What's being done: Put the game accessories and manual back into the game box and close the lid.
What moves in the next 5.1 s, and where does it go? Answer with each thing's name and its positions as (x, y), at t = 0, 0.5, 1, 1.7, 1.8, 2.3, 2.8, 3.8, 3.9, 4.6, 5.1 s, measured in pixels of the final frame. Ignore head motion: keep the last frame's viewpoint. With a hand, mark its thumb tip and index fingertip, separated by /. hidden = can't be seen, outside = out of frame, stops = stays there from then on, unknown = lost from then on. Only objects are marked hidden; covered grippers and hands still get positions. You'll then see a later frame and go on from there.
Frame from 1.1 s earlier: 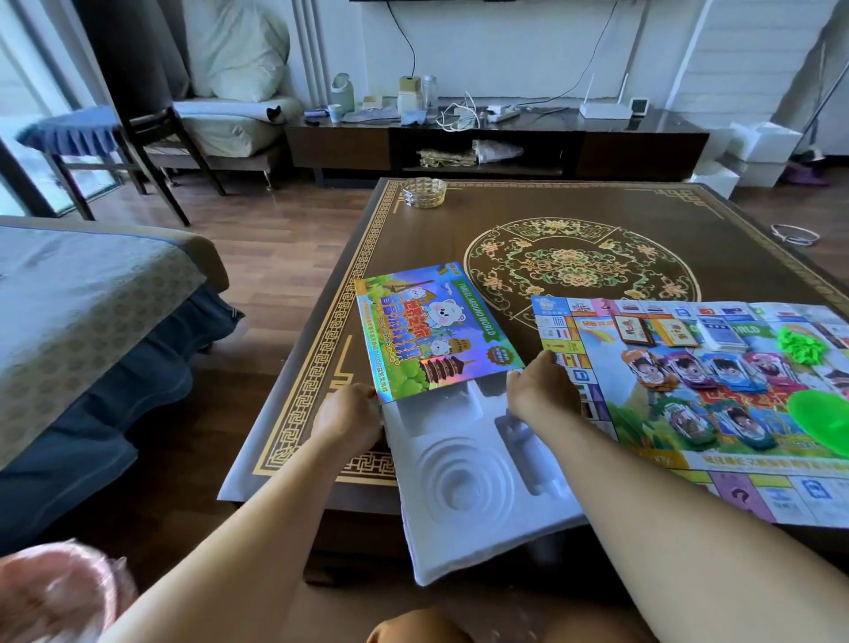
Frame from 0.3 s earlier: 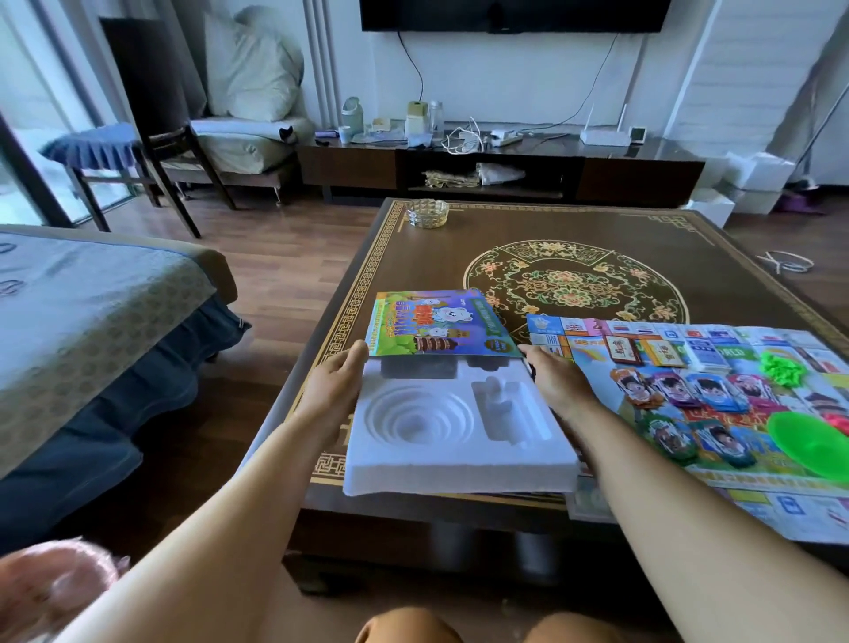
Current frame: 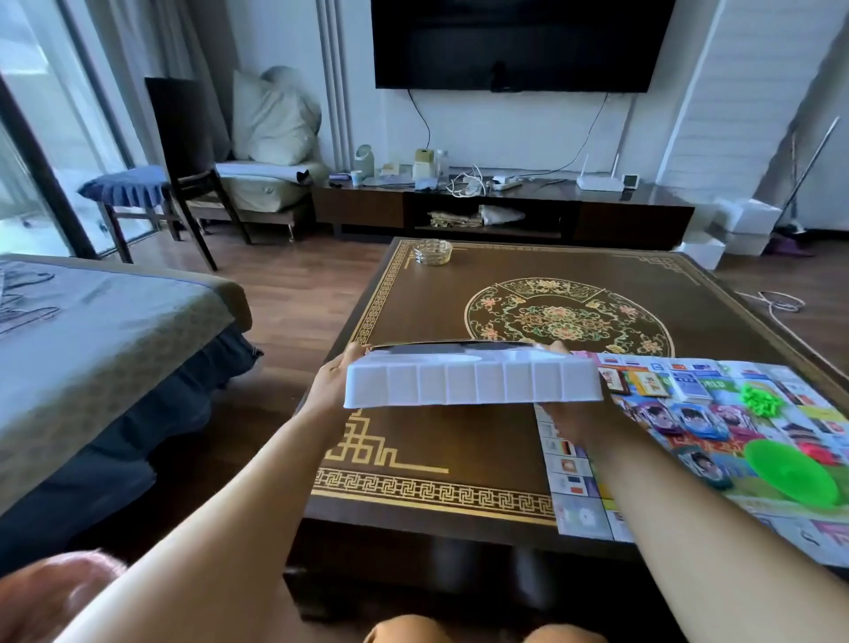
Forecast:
colorful board game box: (444, 352) (452, 354) (455, 356) (452, 351) (454, 350) (451, 348) (452, 366) (455, 379) (455, 376) (443, 367) (470, 312)
white plastic insert tray: (462, 379) (473, 237) (471, 201) (461, 248) (462, 245) hidden hidden hidden hidden hidden hidden

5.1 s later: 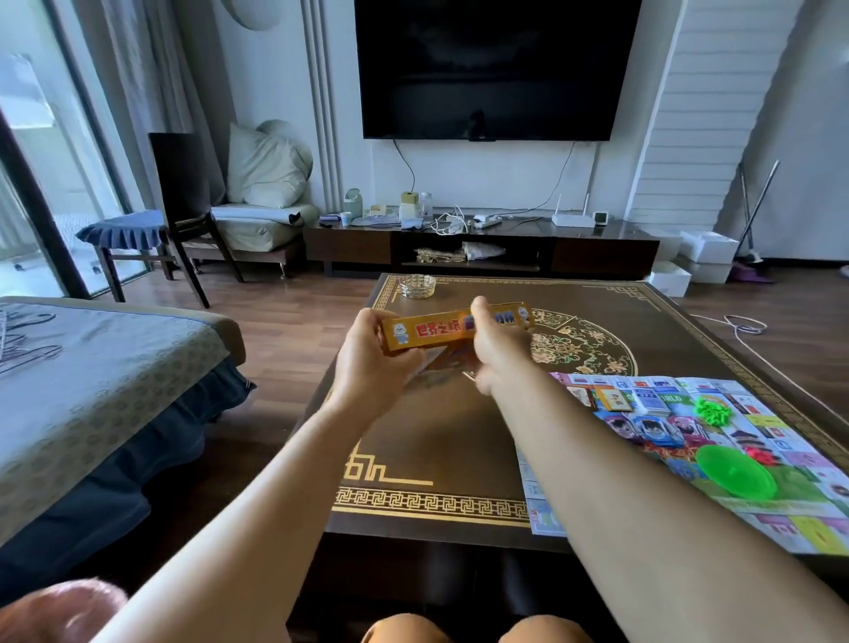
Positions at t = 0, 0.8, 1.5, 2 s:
colorful board game box: (444, 337) (488, 277) (499, 292) (504, 309)
left hand: (426, 349)/(399, 321) (422, 335)/(372, 300) (462, 317)/(440, 313) (472, 320)/(453, 321)
right hand: (472, 295)/(492, 330) (598, 267)/(582, 290) (569, 306)/(568, 303) (556, 327)/(560, 320)

